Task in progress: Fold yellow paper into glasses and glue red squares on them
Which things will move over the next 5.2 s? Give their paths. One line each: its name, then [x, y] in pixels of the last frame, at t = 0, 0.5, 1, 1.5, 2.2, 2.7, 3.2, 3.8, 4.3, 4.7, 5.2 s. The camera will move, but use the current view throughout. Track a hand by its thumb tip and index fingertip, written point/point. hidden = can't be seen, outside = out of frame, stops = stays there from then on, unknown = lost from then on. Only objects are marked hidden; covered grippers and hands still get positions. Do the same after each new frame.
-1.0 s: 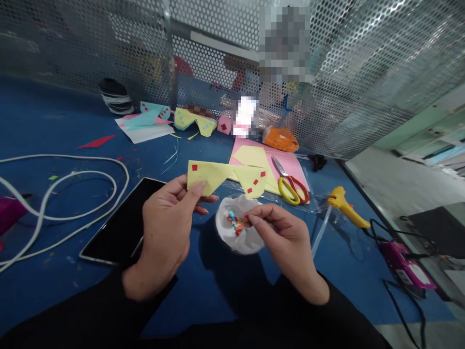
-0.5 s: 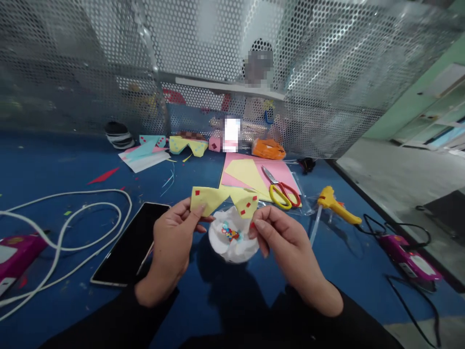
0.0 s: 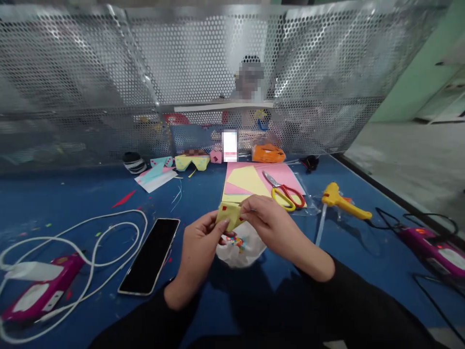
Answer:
yellow paper glasses with red squares: [231, 214] [233, 217] [232, 216] [228, 213] [230, 212] [230, 213] [233, 223] [241, 217] [231, 225] stops
left hand: [232, 218]/[232, 212] [233, 226]/[218, 223] [235, 231]/[237, 230] [232, 227]/[233, 227] [232, 228]/[233, 229] [233, 230]/[235, 230] [230, 228]/[216, 240] [229, 222]/[219, 217] [232, 226]/[231, 223] stops
right hand: [243, 212]/[244, 219] [245, 211]/[245, 219] [244, 212]/[244, 220] [236, 220]/[233, 225] [239, 215]/[237, 219] [239, 219]/[239, 224] [242, 215]/[241, 221] [263, 189]/[262, 193] [240, 218]/[238, 225] [237, 221]/[235, 227] [236, 222]/[236, 227]

